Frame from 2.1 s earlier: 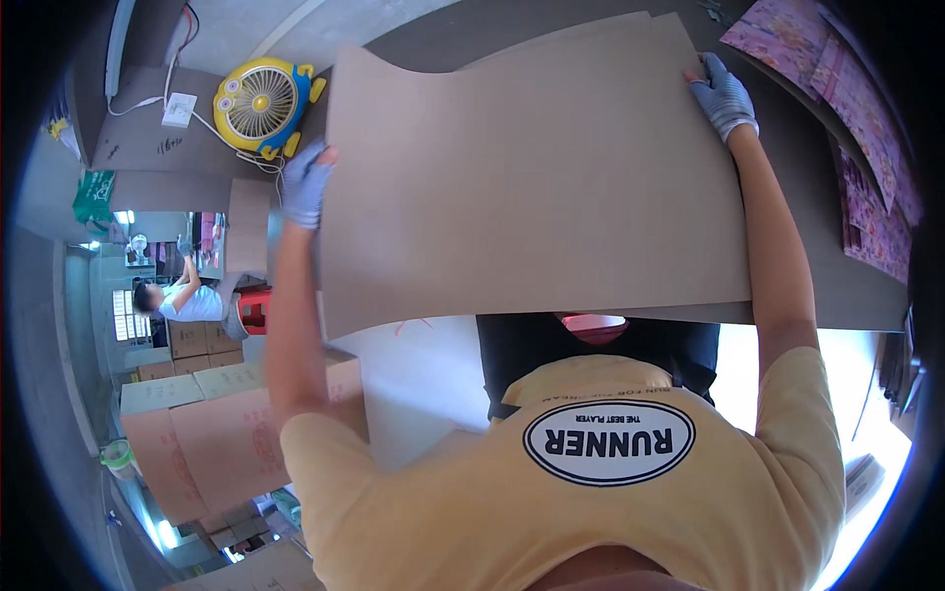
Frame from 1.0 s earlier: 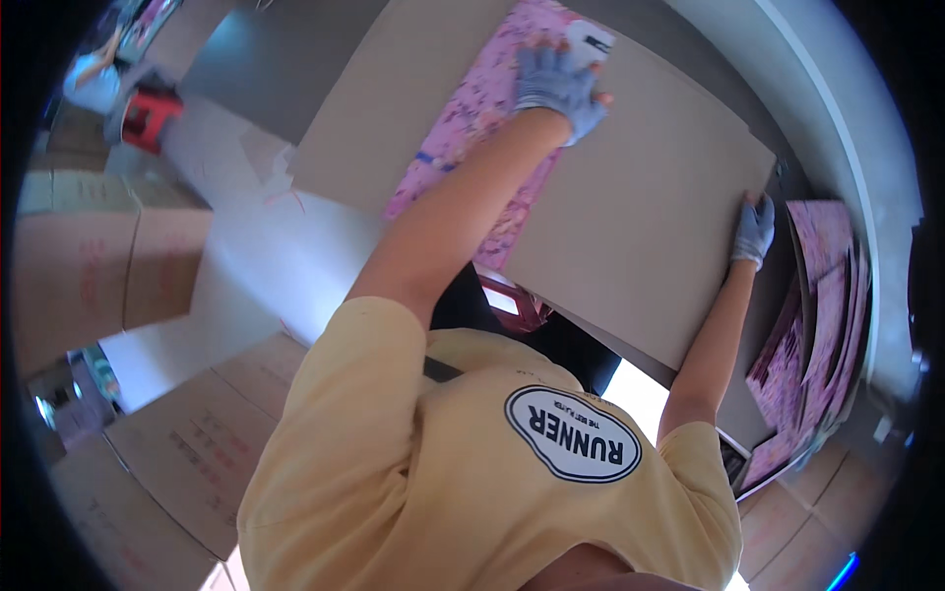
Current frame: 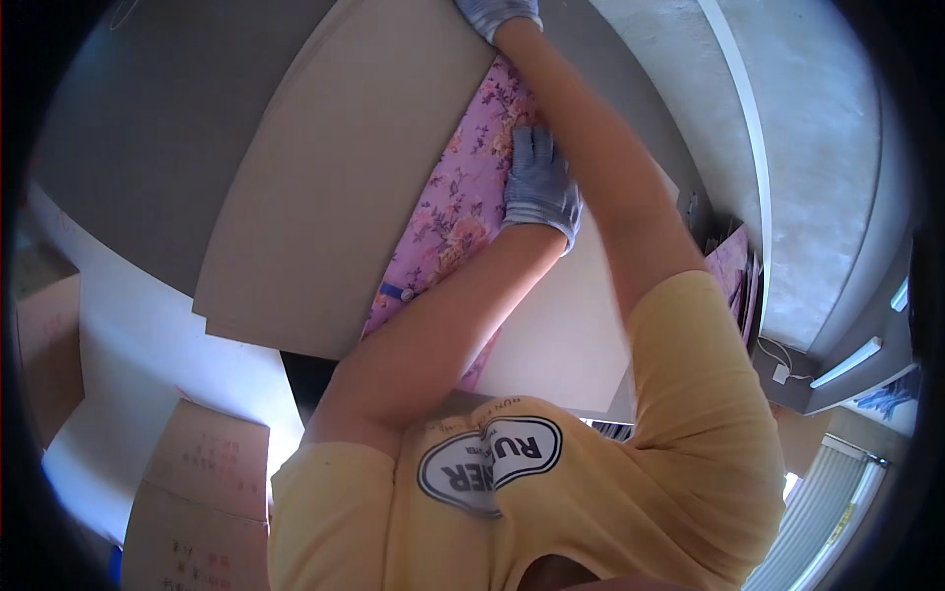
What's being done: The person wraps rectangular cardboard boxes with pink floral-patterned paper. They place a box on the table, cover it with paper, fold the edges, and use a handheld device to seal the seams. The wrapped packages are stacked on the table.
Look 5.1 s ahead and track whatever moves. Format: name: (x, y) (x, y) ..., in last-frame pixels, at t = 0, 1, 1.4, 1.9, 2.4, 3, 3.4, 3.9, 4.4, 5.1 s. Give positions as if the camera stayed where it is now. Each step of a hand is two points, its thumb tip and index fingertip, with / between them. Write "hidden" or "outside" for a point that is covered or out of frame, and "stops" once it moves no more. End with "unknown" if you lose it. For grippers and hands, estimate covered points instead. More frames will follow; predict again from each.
pink floral paper sheet with brown back: (524, 244) (529, 253) (522, 260) (530, 222) (526, 265) (539, 293) (523, 307) (498, 273) (533, 273) (554, 259)
left hand: (578, 172)/(573, 127) (584, 192)/(578, 151) (586, 186)/(581, 146) (592, 236)/(597, 203) (414, 336)/(379, 300) (438, 399)/(402, 284) (408, 419)/(410, 347) (328, 321)/(312, 283) (403, 336)/(379, 291) (469, 340)/(484, 294)
right hand: outside (438, 28)/outside (436, 19)/outside (290, 322)/(255, 277) (602, 176)/(602, 154) (552, 184)/(496, 163) (462, 236)/(399, 237) (458, 283)/(431, 259) (441, 297)/(416, 278) (607, 159)/(555, 139)

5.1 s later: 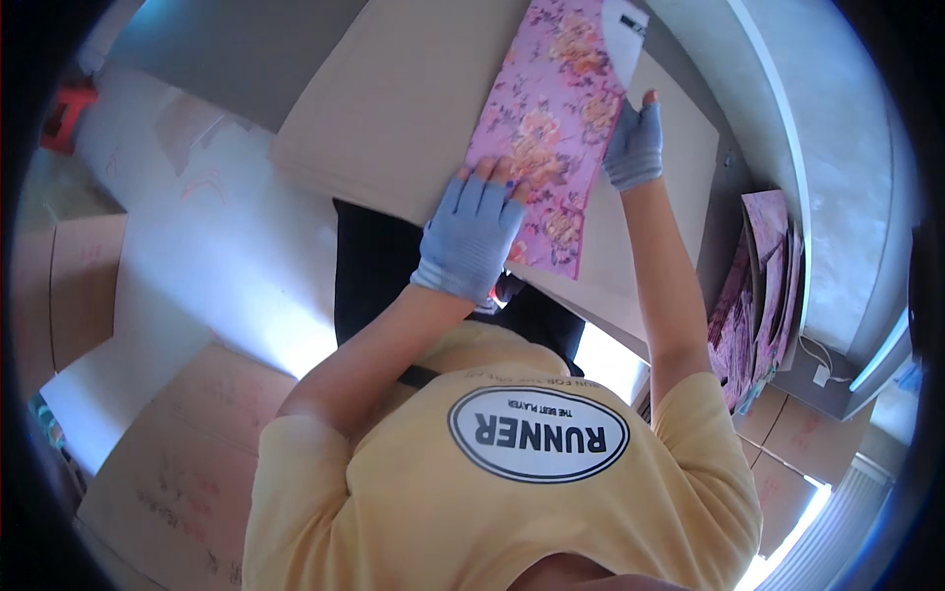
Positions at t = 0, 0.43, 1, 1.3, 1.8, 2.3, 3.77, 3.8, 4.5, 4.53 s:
pink floral paper sheet with brown back: (591, 163) (596, 146) (585, 160) (556, 179) (571, 146) (568, 131) (580, 171) (580, 170) (574, 177) (574, 176)
left hand: (508, 238)/(523, 180) (509, 245)/(523, 189) (510, 272)/(523, 242) (472, 282)/(489, 263) (547, 202)/(552, 143) (545, 216)/(539, 152) (471, 214)/(465, 197) (470, 216)/(463, 195) (457, 252)/(458, 259) (457, 251)/(459, 261)
right hand: (633, 80)/(588, 70) outside outside outside outside outside (416, 48)/(406, 26) (416, 52)/(407, 27) outside outside

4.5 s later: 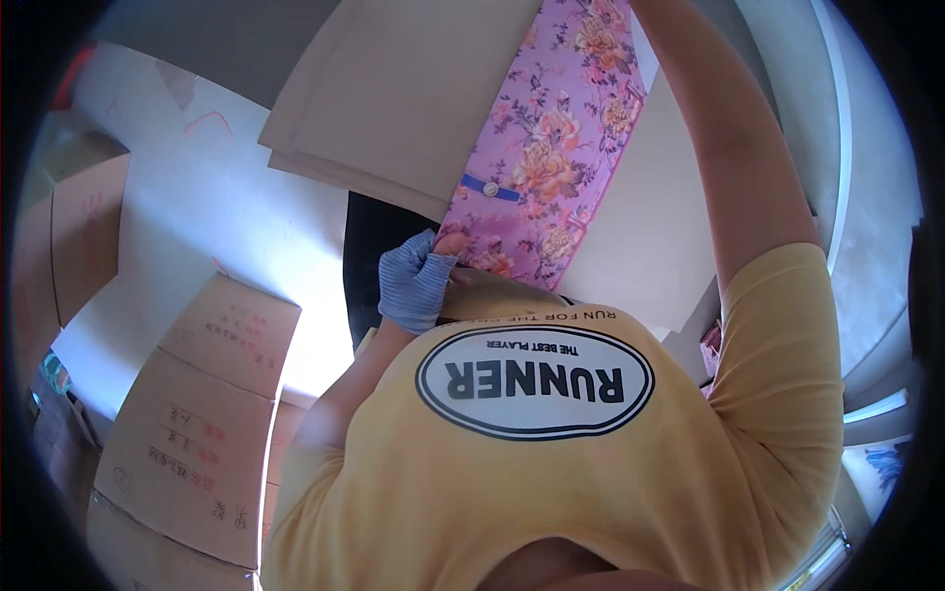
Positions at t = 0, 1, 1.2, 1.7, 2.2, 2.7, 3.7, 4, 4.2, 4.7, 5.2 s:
pink floral paper sheet with brown back: (598, 170) (621, 177) (620, 176) (606, 176) (616, 148) (620, 153) (594, 174) (611, 157) (605, 153) (595, 139) (600, 145)
left hand: (459, 235)/(461, 240) (440, 197)/(457, 206) (442, 208)/(454, 212) (438, 235)/(450, 246) (442, 251)/(431, 263) (395, 222)/(384, 221) (613, 20)/outside (622, 37)/(626, 7) (625, 37)/(625, 9) (624, 38)/(628, 14) (632, 45)/(638, 20)
right hand: outside (351, 138)/(325, 91) (350, 154)/(322, 106) outside outside (408, 211)/(395, 187) (699, 276)/(701, 269) (700, 279)/(702, 270) (708, 250)/(713, 243) (745, 137)/(752, 137) (757, 137)/(762, 145)

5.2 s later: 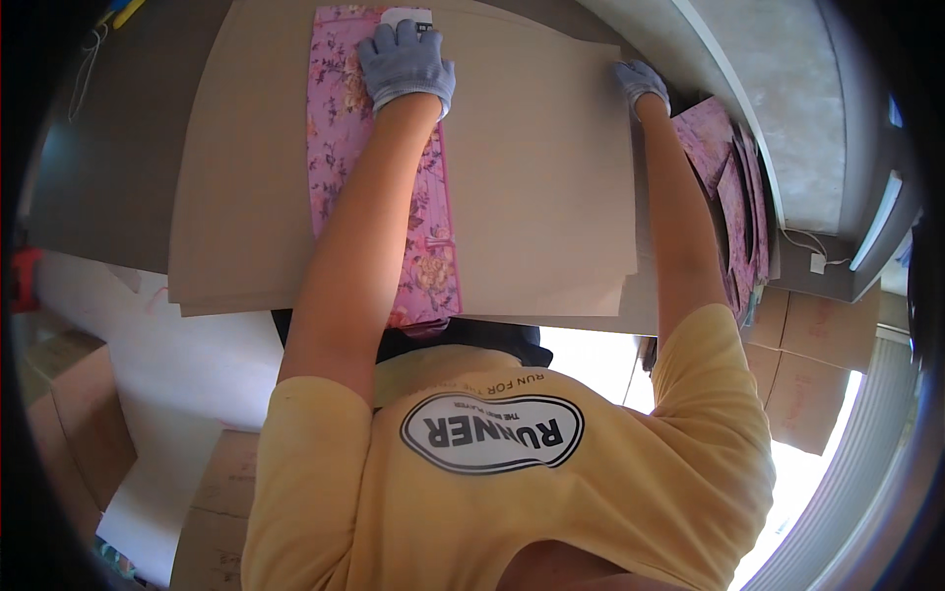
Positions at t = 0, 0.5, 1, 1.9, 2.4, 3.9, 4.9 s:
pink floral paper sheet with brown back: (472, 165) (487, 167) (494, 171) (431, 200) (425, 208) (438, 156) (419, 168)
left hand: (436, 60)/(429, 36) (439, 55)/(426, 34) (427, 51)/(418, 22) (442, 18)/(417, 5) (429, 34)/outside (440, 64)/(426, 30) (448, 83)/(424, 45)
right hand: (613, 64)/(626, 69) (682, 66)/(647, 50) (710, 183)/(670, 162) (435, 148)/(460, 99) (424, 181)/(442, 124) (446, 318)/(429, 296) (466, 13)/outside

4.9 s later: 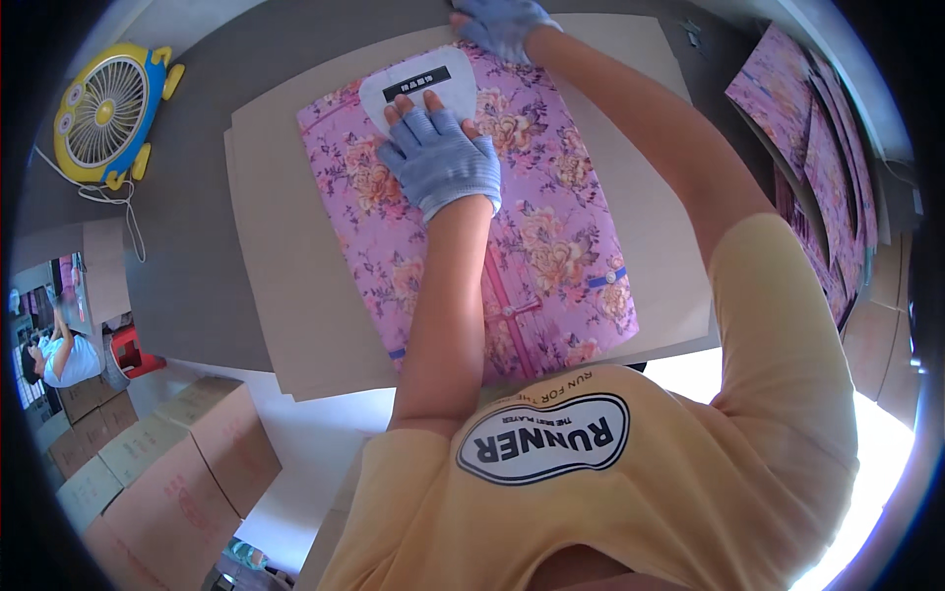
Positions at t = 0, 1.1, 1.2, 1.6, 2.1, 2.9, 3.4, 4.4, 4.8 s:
pink floral paper sheet with brown back: (472, 214) (473, 201) (477, 205) (466, 209) (461, 203) (474, 217) (480, 240) (474, 262) (491, 263)
left hand: (463, 125)/(420, 93) (456, 119)/(424, 89) (454, 119)/(424, 89) (440, 101)/(415, 67) (437, 92)/(413, 60) (459, 114)/(424, 81) (466, 108)/(432, 79) (481, 199)/(444, 153) (463, 203)/(439, 159)
right hand: (453, 29)/outside (534, 180)/(524, 123) (493, 76)/(486, 34) (480, 61)/(478, 21) (552, 300)/(548, 237) (457, 37)/(454, 5) (499, 146)/(486, 95) (553, 380)/(548, 344) (609, 378)/(608, 351)

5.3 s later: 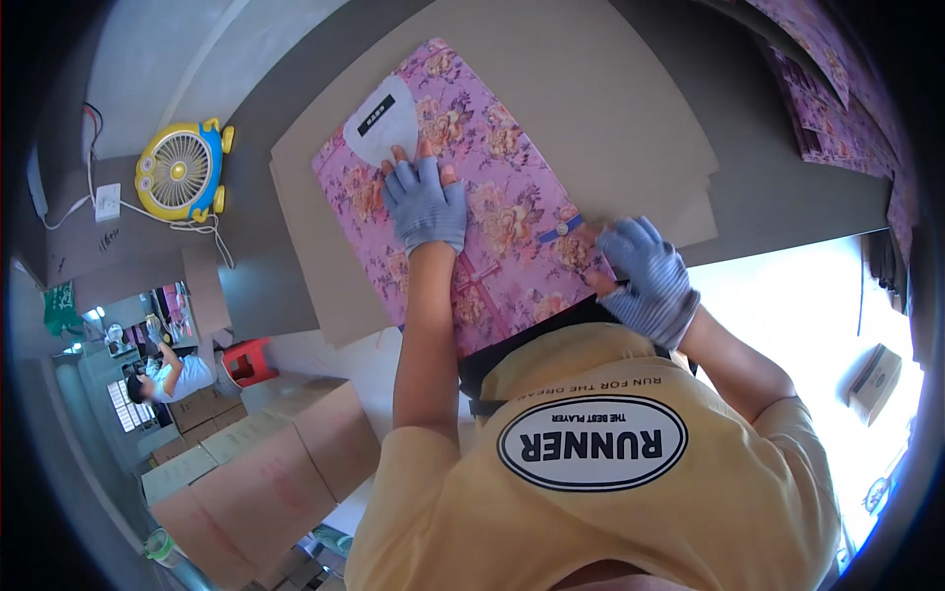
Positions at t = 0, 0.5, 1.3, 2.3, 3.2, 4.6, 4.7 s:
pink floral paper sheet with brown back: (458, 192) (448, 203) (475, 246) hidden outside stops
brown-backed paper sheet: (598, 111) (598, 111) (598, 111) (598, 111) (444, 158) (465, 148) (458, 154)
left hand: (448, 169)/(423, 141) (454, 168)/(435, 138) (430, 139)/(398, 119) (445, 241)/(431, 206) (521, 275)/(515, 248) (261, 220)/(262, 214) (254, 215)/(257, 208)
right hand: (599, 281)/(587, 242) (575, 235)/(569, 188) (541, 311)/(510, 253) unknown

